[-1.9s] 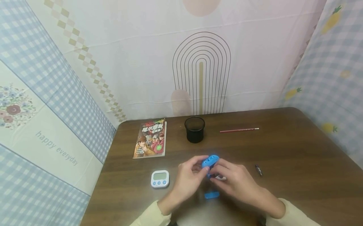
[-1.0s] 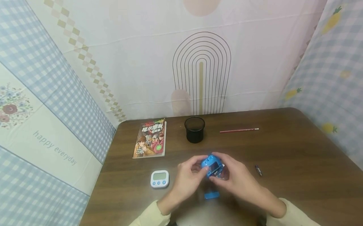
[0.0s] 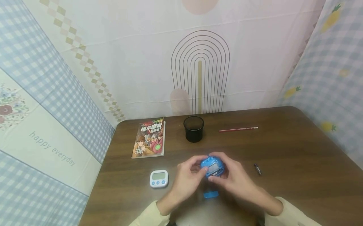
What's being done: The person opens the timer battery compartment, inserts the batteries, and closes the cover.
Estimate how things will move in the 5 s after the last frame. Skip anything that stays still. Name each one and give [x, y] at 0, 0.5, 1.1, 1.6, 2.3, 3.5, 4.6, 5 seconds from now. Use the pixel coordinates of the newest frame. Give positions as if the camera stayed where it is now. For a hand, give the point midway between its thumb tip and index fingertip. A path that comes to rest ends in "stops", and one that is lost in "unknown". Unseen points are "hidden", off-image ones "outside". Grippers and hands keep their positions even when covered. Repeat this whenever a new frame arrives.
left hand: [210, 162] [210, 163] [210, 163] [209, 164] [203, 157] stops
right hand: [210, 167] [210, 168] [210, 168] [210, 167] [212, 181] [213, 195] [217, 199] [215, 198]

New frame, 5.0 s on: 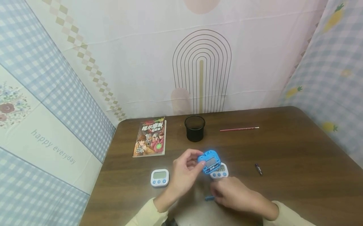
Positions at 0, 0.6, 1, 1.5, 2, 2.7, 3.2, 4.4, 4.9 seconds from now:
blue battery cover: [210, 198] [207, 189] [206, 185] [207, 183] [209, 183] [213, 169] stops
right hand: [216, 198] [210, 190] [209, 186] [209, 183] [210, 183] [215, 170] [216, 166] [212, 166] [213, 165]

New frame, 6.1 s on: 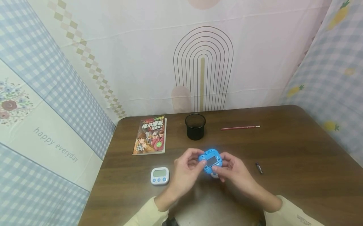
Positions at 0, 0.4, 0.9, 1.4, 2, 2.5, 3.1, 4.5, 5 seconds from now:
blue digital timer: [210, 160] [211, 160] [211, 160] [211, 160] [211, 160] [211, 161] [211, 161] [205, 156] [205, 152]
blue battery cover: [213, 168] [213, 168] [213, 167] [213, 168] [214, 167] [214, 168] [214, 168] [207, 163] hidden
left hand: [206, 157] [206, 156] [206, 157] [206, 157] [206, 158] [206, 158] [207, 158] [198, 151] [202, 159]
right hand: [214, 165] [214, 165] [214, 164] [214, 165] [215, 165] [215, 164] [215, 164] [204, 158] [205, 154]

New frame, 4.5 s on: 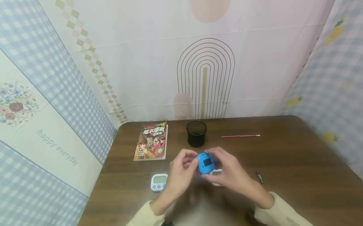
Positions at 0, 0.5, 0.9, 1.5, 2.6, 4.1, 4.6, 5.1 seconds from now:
blue digital timer: [206, 163] [207, 159] [205, 160] [197, 164] [196, 177] stops
left hand: [199, 157] [203, 166] [204, 168] [197, 170] [191, 181] [185, 175] [169, 182] [169, 178]
right hand: [205, 165] [206, 160] [205, 162] [204, 164] [204, 174] [203, 170] stops

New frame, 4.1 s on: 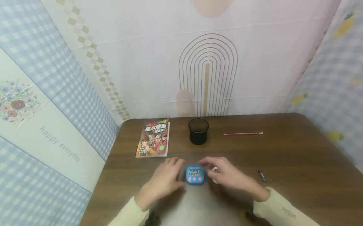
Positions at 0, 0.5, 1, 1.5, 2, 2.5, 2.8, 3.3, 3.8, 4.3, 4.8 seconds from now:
white digital timer: hidden [165, 178] [166, 175] [171, 171] [179, 168] [189, 168] [194, 167] [200, 162] [202, 160] [204, 157] [204, 156]
left hand: [186, 173] [171, 179] [171, 176] [177, 171] [185, 167] [197, 168] [202, 167] [205, 163] [206, 161] [205, 157] [202, 156]
right hand: [204, 168] [202, 168] [203, 169] [203, 169] [201, 169] [200, 168] [202, 168] [203, 164] [206, 163] [208, 161] [209, 160]

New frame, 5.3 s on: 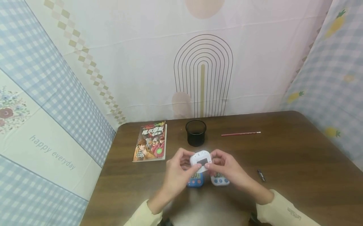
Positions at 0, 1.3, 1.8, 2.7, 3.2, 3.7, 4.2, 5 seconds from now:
white digital timer: [201, 161] [202, 162] [198, 158] stops
white battery cover: [204, 168] [206, 171] [206, 167] [205, 175] [204, 180] [203, 185] [203, 190] [206, 200]
left hand: [199, 160] [199, 161] [196, 158] stops
right hand: [208, 162] [205, 167] [207, 162] [207, 176] [205, 178] [205, 184] [206, 191] [209, 200]

